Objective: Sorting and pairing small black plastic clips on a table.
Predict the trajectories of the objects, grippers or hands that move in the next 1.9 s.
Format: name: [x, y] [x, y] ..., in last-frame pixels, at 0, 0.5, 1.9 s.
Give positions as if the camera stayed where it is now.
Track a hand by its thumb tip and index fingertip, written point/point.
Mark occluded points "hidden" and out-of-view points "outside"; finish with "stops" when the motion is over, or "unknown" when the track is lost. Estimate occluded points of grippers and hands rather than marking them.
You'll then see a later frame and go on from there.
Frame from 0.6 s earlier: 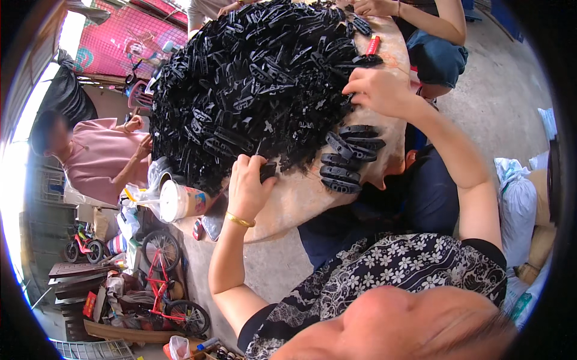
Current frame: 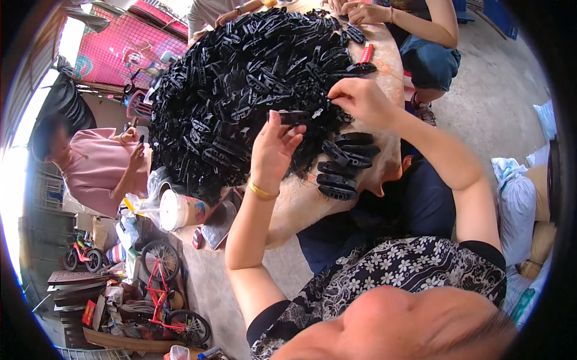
long black plastic clip: [291, 117] [297, 134] [353, 128]
small black plastic insert: [328, 97] [309, 130] hidden
left hand: [274, 115]/[284, 114] [299, 134]/[300, 122] [259, 161]/[247, 150]
right hand: [336, 101]/[332, 94] [317, 132]/[316, 124] [360, 128]/[360, 121]

